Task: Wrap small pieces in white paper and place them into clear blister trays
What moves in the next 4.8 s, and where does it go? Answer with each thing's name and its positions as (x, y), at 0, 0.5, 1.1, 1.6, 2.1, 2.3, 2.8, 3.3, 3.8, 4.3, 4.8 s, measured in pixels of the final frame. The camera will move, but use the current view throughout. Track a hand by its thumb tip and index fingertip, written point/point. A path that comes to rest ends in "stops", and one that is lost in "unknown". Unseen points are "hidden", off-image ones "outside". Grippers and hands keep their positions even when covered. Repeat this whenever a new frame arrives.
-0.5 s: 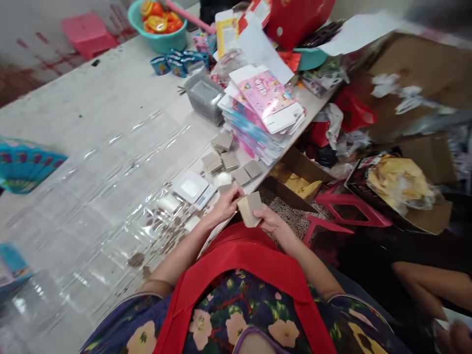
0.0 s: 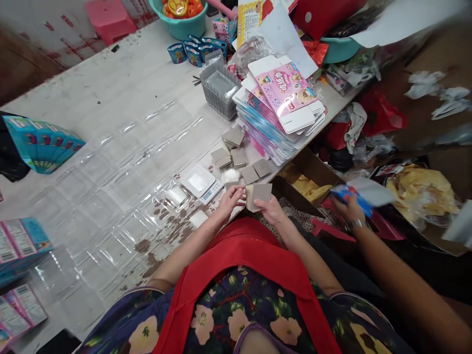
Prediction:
thick stack of white paper squares: (258, 196) (248, 200) (238, 196) (248, 200) (287, 189) (297, 186) (310, 184) (298, 195) (308, 195) (314, 192) (314, 191)
left hand: (245, 190)/(245, 189) (249, 200)/(248, 193) (237, 196)/(237, 188) (250, 197)/(247, 192) (291, 186)/(283, 183) (299, 181)/(293, 181) (308, 180)/(298, 179) (296, 210)/(308, 180) (305, 213)/(313, 177) (315, 192)/(305, 192) (307, 188)/(301, 184)
right hand: (254, 202)/(255, 191) (258, 187)/(248, 191) (280, 188)/(278, 191) (318, 209)/(315, 209) (419, 192)/(408, 191) (339, 177)/(322, 173) (320, 183)/(299, 167) (302, 189)/(287, 175) (312, 192)/(300, 174) (310, 189)/(312, 176) (314, 190)/(313, 176)

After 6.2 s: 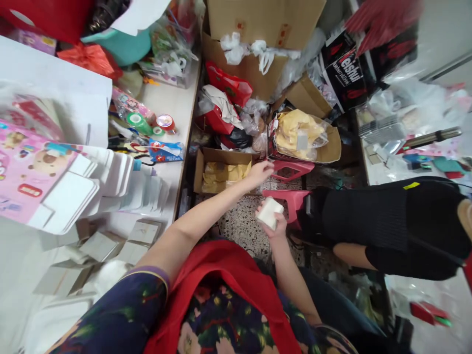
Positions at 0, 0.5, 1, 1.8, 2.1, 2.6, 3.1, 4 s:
thick stack of white paper squares: (271, 212) (209, 213) (132, 316) outside outside outside outside (110, 319)
thin bundle of white paper squares: hidden hidden hidden hidden hidden hidden outside (54, 341)
left hand: (271, 168)/(274, 164) (205, 225)/(208, 218) (130, 335)/(135, 318) outside outside outside outside (42, 352)/(54, 340)
right hand: (273, 212)/(271, 197) (207, 218)/(203, 197) (126, 324)/(114, 303) outside outside outside outside/(75, 344) (92, 338)/(101, 305)

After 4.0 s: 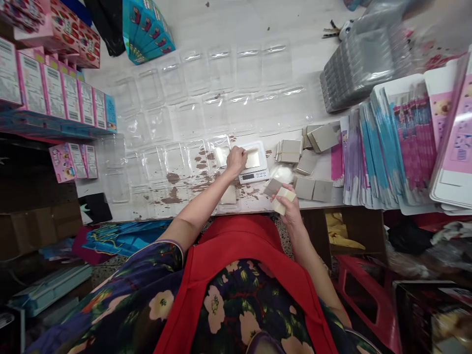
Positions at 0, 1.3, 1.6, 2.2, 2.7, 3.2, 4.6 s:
thick stack of white paper squares: (283, 201) (274, 204) (273, 203) (276, 199) (275, 200) (274, 194) (272, 204)
left hand: (245, 154)/(247, 155) (268, 209)/(266, 208) (266, 205)/(265, 207) (269, 204)/(268, 206) (266, 200)/(264, 201) (265, 189)/(265, 183) (264, 206)/(264, 207)
right hand: (277, 196)/(284, 186) (266, 202)/(272, 188) (266, 200)/(272, 186) (269, 198)/(274, 185) (271, 197)/(274, 184) (265, 196)/(274, 184) (263, 201)/(268, 190)

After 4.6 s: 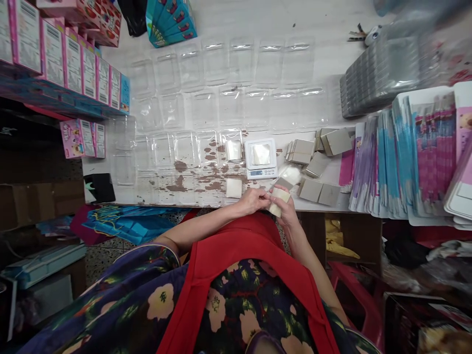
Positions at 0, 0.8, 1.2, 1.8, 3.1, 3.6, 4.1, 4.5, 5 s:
thick stack of white paper squares: (279, 201) (276, 192) (281, 199) (286, 204) (291, 200) (294, 190) (286, 183) (280, 186) (287, 186)
thin bundle of white paper squares: (261, 153) (261, 153) (261, 153) (261, 153) (261, 154) (262, 112) stops
left hand: (270, 202)/(270, 203) (266, 183)/(266, 184) (258, 170)/(259, 172) (242, 152)/(240, 149) (259, 149)/(258, 145) (262, 113)/(267, 99) (278, 187)/(275, 187) (274, 185)/(273, 188) (271, 181)/(268, 182)
right hand: (272, 197)/(277, 187) (269, 194)/(277, 183) (273, 194)/(280, 184) (281, 199)/(286, 191) (288, 195)/(291, 187) (292, 186)/(294, 178) (277, 179)/(287, 173) (274, 182)/(283, 173) (293, 183)/(285, 174)

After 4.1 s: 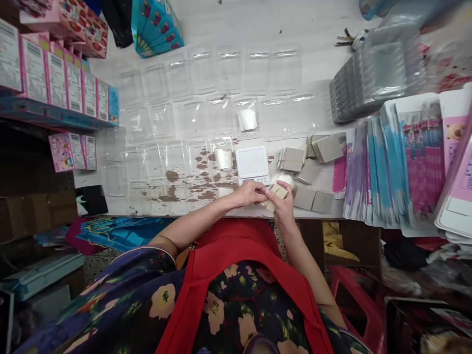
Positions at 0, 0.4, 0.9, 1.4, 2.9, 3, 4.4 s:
thick stack of white paper squares: (277, 195) (270, 198) (277, 198) (275, 195) (273, 207) stops
thin bundle of white paper squares: hidden hidden (263, 193) (261, 195) (252, 163) stops
left hand: (268, 199)/(266, 199) (264, 197)/(263, 200) (261, 192)/(259, 193) (262, 192)/(262, 187) (234, 165)/(237, 163) (240, 167)/(242, 165) (251, 171)/(252, 172)
right hand: (266, 192)/(278, 183) (263, 195)/(274, 183) (282, 196)/(275, 184) (266, 197)/(273, 185) (267, 205)/(272, 195) stops

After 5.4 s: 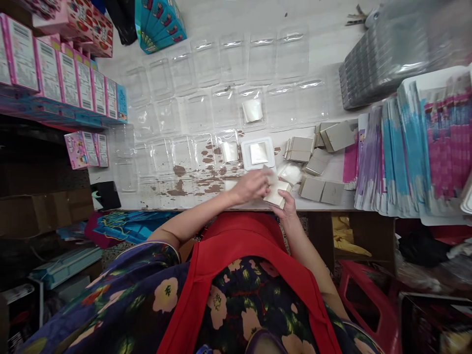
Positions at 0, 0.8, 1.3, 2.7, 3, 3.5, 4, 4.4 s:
thick stack of white paper squares: (277, 193) (275, 203) (279, 199) (275, 204) (278, 200) (282, 199) (288, 198) (305, 198)
thin bundle of white paper squares: (258, 152) (258, 152) (258, 152) (258, 152) (258, 152) (259, 157) (269, 135) (288, 108)
left hand: (265, 184)/(267, 186) (273, 219)/(271, 207) (257, 161)/(259, 162) (276, 220)/(271, 208) (264, 163)/(264, 156) (256, 155)/(258, 148) (265, 135)/(268, 127) (290, 110)/(294, 96)
right hand: (278, 192)/(277, 181) (277, 201)/(273, 188) (283, 200)/(278, 185) (277, 203)/(271, 188) (280, 201)/(274, 186) (284, 198)/(280, 184) (291, 198)/(286, 184) (311, 199)/(301, 181)

